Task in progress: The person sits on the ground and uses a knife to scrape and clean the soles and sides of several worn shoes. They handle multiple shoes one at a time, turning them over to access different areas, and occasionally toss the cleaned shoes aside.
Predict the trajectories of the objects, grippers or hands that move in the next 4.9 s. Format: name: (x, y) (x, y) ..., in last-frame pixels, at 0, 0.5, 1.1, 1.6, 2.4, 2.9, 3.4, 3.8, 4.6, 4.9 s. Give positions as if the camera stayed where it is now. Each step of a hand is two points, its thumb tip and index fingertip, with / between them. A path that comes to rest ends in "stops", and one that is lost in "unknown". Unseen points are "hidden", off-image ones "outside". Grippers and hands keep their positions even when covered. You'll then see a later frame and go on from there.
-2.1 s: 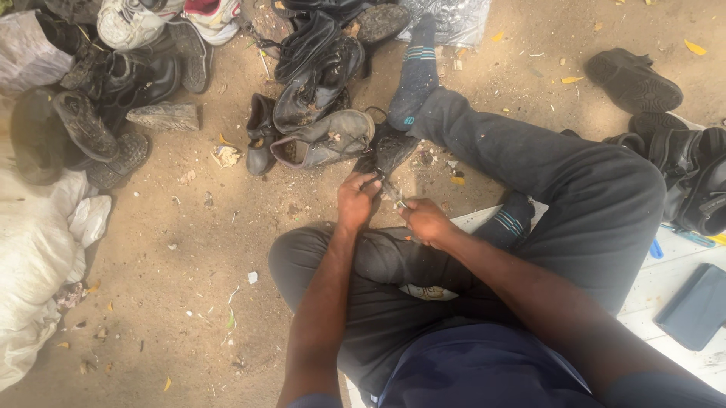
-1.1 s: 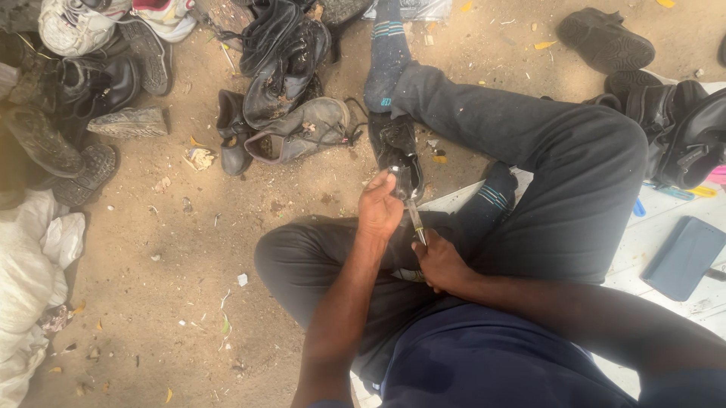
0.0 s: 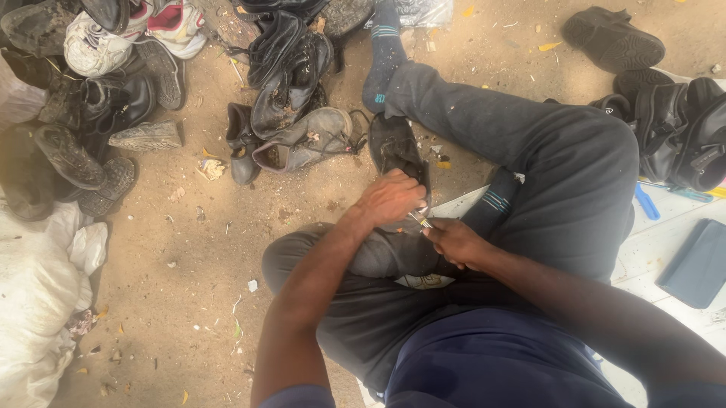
knife with metal blade: (422, 221) (439, 194) (413, 184) (394, 177) (399, 200) (401, 185) (392, 169) (388, 182) (390, 237) (391, 240)
black leather lace-up shoe: (397, 155) (367, 189) (336, 188) (344, 190) (349, 183) (356, 171) (361, 173) (358, 175) (353, 168) (363, 163)
left hand: (418, 200)/(414, 198) (426, 182)/(415, 177) (382, 163)/(379, 160) (366, 146)/(366, 144) (353, 143)/(353, 143) (372, 174)/(360, 162) (369, 160)/(362, 153) (360, 157)/(359, 151) (342, 141)/(334, 139) (386, 216)/(368, 220)
right hand: (426, 228)/(425, 234) (440, 203)/(444, 201) (420, 193)/(422, 188) (401, 189)/(405, 187) (407, 214)/(411, 208) (411, 200)/(423, 205) (401, 179)/(397, 174) (393, 191)/(394, 186) (397, 248)/(398, 237) (400, 250)/(403, 243)

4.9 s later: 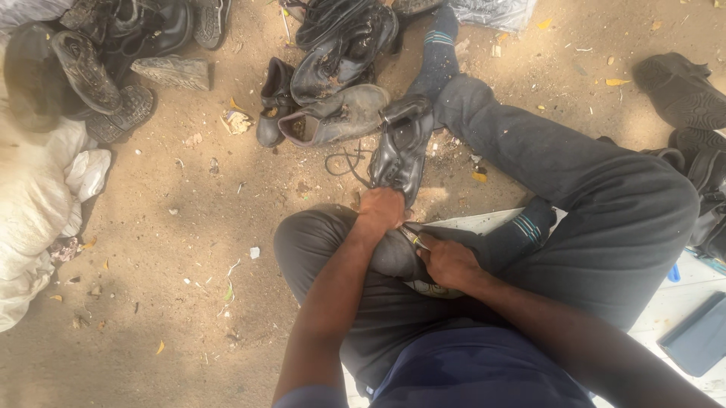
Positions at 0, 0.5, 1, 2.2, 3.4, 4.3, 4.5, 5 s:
knife with metal blade: (413, 238) (485, 208) (478, 225) hidden hidden (407, 166) (421, 182) (428, 220)
black leather lace-up shoe: (400, 151) (438, 142) (442, 140) (410, 161) (372, 182) (381, 180) (381, 183) (375, 205)
black shoe sole: hidden hidden hidden (431, 161) (421, 148) stops
left hand: (411, 211)/(391, 210) (471, 175)/(462, 191) (466, 179)/(460, 194) (439, 185)/(435, 169) (387, 145)/(385, 145) (387, 147)/(380, 149) (385, 150)/(380, 155) (393, 197)/(389, 201)
right hand: (420, 250)/(423, 243) (482, 229)/(491, 220) (472, 244)/(475, 240) (430, 241)/(433, 234) (419, 183)/(420, 175) (423, 176)/(423, 165) (433, 194)/(432, 184) (440, 210)/(436, 208)

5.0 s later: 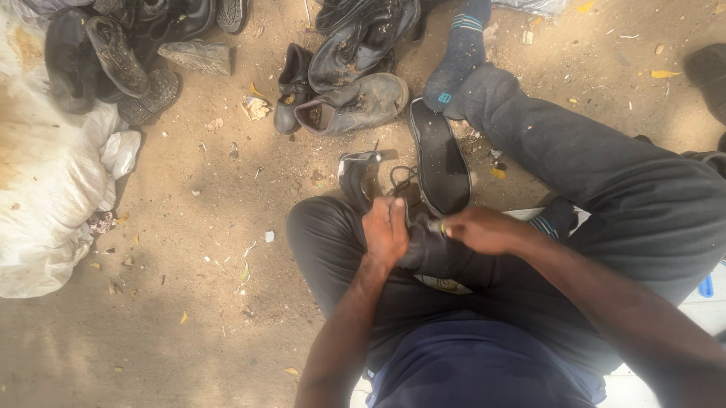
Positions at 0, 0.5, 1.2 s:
knife with metal blade: (437, 227) (409, 200) (470, 207)
black leather lace-up shoe: (383, 210) (407, 232) (417, 239)
left hand: (401, 203)/(398, 206) (375, 181)/(378, 183) (430, 208)/(417, 193)
right hand: (449, 218)/(446, 215) (416, 239)/(424, 208) (476, 219)/(484, 221)

